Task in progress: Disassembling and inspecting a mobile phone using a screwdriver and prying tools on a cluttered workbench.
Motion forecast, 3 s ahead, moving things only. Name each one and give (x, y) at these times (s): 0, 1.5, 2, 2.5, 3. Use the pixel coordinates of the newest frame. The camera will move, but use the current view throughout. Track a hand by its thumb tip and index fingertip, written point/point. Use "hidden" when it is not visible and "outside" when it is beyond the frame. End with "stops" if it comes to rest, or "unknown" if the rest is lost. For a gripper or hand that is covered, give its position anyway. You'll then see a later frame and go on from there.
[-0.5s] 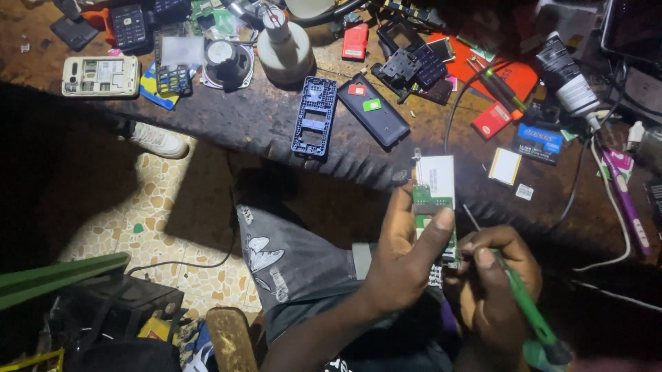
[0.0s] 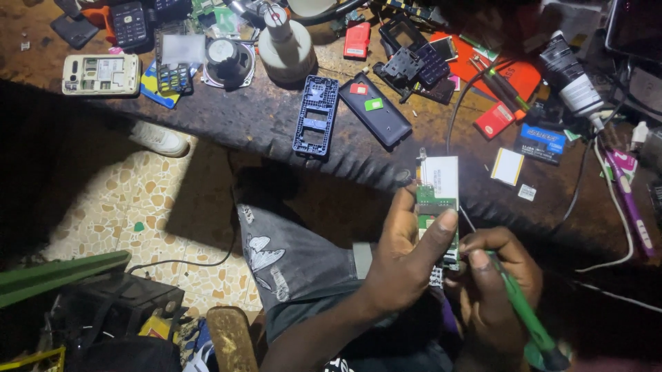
phone circuit board with screen and white keypad: (438, 213) (422, 213) (438, 239) (416, 214) (420, 229)
green-handled screwdriver: (515, 295) (464, 309) (487, 290) (574, 335) (503, 137)
left hand: (450, 217)/(446, 185) (415, 202)/(446, 212) (399, 233)/(492, 243) (390, 203)/(481, 184) (396, 207)/(468, 205)
right hand: (472, 252)/(465, 255) (420, 273)/(431, 269) (440, 327)/(436, 306) (512, 282)/(500, 262) (488, 146)/(508, 152)

